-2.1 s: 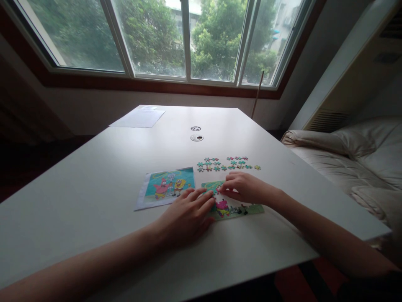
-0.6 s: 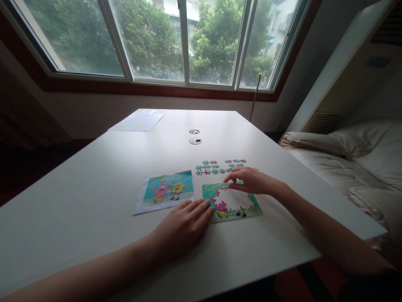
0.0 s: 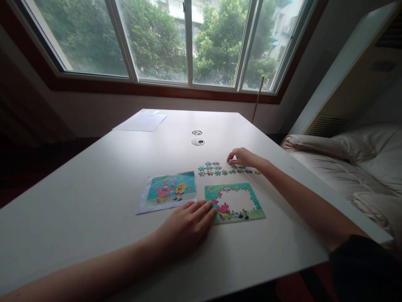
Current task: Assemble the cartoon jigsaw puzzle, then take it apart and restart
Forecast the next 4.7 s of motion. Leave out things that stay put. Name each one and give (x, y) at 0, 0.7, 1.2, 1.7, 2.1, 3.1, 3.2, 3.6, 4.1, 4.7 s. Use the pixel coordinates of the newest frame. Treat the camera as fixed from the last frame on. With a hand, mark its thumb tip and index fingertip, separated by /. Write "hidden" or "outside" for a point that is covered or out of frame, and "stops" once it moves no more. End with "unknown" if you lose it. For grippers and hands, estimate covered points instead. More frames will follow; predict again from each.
pink jigsaw piece: (231, 162) (225, 189) (220, 202) (220, 201) (220, 202) stops
pink and teal jigsaw piece: (246, 163) (246, 163) (246, 163) (246, 163) (246, 163) (246, 163) (246, 162) (246, 161) (225, 197) (222, 198)
right hand: (230, 164)/(228, 163) (225, 189)/(226, 187) (220, 199)/(220, 197) (219, 198)/(220, 197) (218, 199)/(221, 196) (250, 162)/(247, 160) (248, 163)/(245, 160) (247, 161)/(248, 161) (227, 200)/(225, 197) (225, 200)/(224, 199)

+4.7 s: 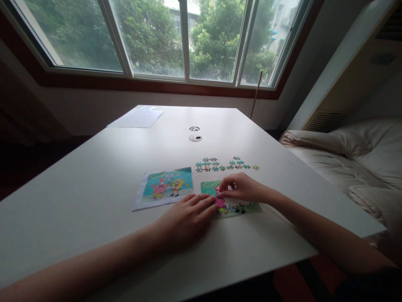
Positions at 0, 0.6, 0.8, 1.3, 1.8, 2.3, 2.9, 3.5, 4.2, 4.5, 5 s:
teal jigsaw piece: (237, 158) (237, 158) (237, 158) (236, 158) (237, 158) (219, 181) (214, 190) (211, 191) stops
left hand: (209, 221)/(222, 208) (209, 221)/(221, 208) (208, 220)/(220, 208) (210, 222)/(221, 209) (210, 224)/(224, 208) (211, 223)/(225, 208) (210, 223)/(224, 208) (210, 222)/(224, 208) (212, 223)/(223, 209) stops
right hand: (222, 196)/(221, 194) (222, 195)/(221, 195) (228, 179)/(226, 180) (238, 159)/(236, 157) (238, 160)/(238, 159) (222, 178)/(216, 178) (217, 188)/(212, 191) (221, 186)/(216, 178) (240, 183)/(237, 181) (237, 180)/(235, 179) (206, 161)/(204, 158)

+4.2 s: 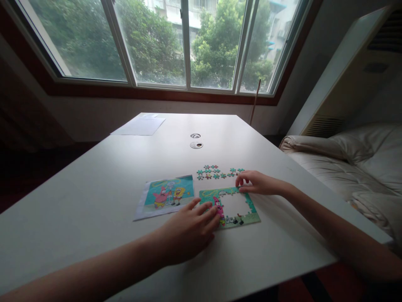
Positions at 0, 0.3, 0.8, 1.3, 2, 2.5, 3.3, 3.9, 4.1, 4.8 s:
teal patterned jigsaw piece: (207, 167) (207, 167) (207, 167) (203, 164) (231, 199) (235, 200) (229, 204) (226, 210) stops
left hand: (214, 234)/(224, 218) (218, 237)/(225, 224) (216, 235)/(225, 222) (216, 235)/(226, 223) (216, 241)/(226, 231) stops
right hand: (241, 191)/(238, 189) (238, 188)/(237, 187) (207, 169)/(205, 166) (203, 167)/(200, 164) (230, 199)/(234, 196) (240, 204)/(239, 198) (234, 206)/(233, 204) (228, 214)/(229, 212) stops

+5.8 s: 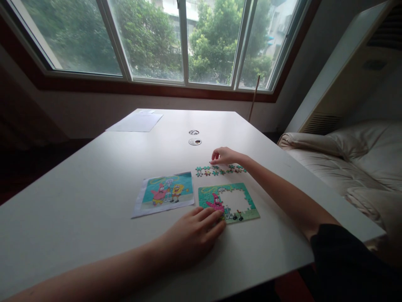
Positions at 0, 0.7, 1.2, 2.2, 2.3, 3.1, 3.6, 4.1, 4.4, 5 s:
teal jigsaw piece with pink patch: (212, 163) (221, 173) (225, 195) (223, 200) stops
right hand: (212, 164)/(214, 162) (221, 175)/(220, 173) (226, 195)/(221, 192) (225, 200)/(221, 197) (224, 200)/(222, 197) (246, 190)/(242, 183) (246, 190)/(243, 185) (258, 165)/(257, 166) (257, 172)/(255, 170) (250, 167)/(250, 167)

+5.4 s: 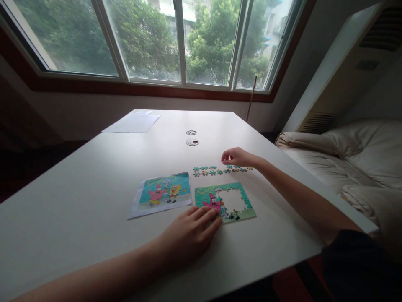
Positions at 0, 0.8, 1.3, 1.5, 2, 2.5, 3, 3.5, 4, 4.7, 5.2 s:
turquoise jigsaw piece: (212, 168) (214, 166) (228, 194) (232, 198) (232, 199) (227, 198) (225, 196) stops
right hand: (225, 164)/(223, 163) (217, 169)/(216, 165) (226, 193)/(227, 191) (230, 191)/(229, 188) (236, 202)/(233, 196) (232, 200)/(229, 195) (228, 198)/(226, 193) (229, 196)/(225, 196) (228, 196)/(223, 194) (223, 188)/(217, 186) (199, 176)/(198, 174)

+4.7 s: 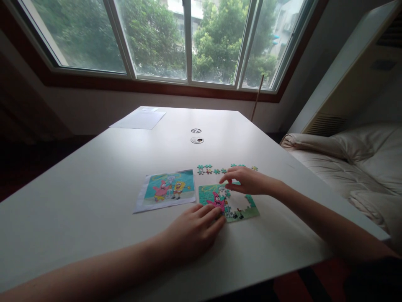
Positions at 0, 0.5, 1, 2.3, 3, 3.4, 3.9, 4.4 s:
teal green jigsaw piece: (200, 172) (200, 173) (200, 173) (222, 192) stops
left hand: (216, 230)/(226, 221) (216, 231)/(225, 221) (216, 229)/(224, 220) (214, 228)/(225, 212) (213, 227)/(225, 212) (214, 233)/(227, 224) (214, 231)/(227, 219) (214, 231)/(227, 219)
right hand: (227, 187)/(220, 185) (202, 174)/(201, 171) (203, 178)/(202, 174) (224, 192)/(223, 191) (239, 185)/(236, 182) (247, 190)/(242, 183) (247, 187)/(243, 182) (251, 167)/(249, 167)

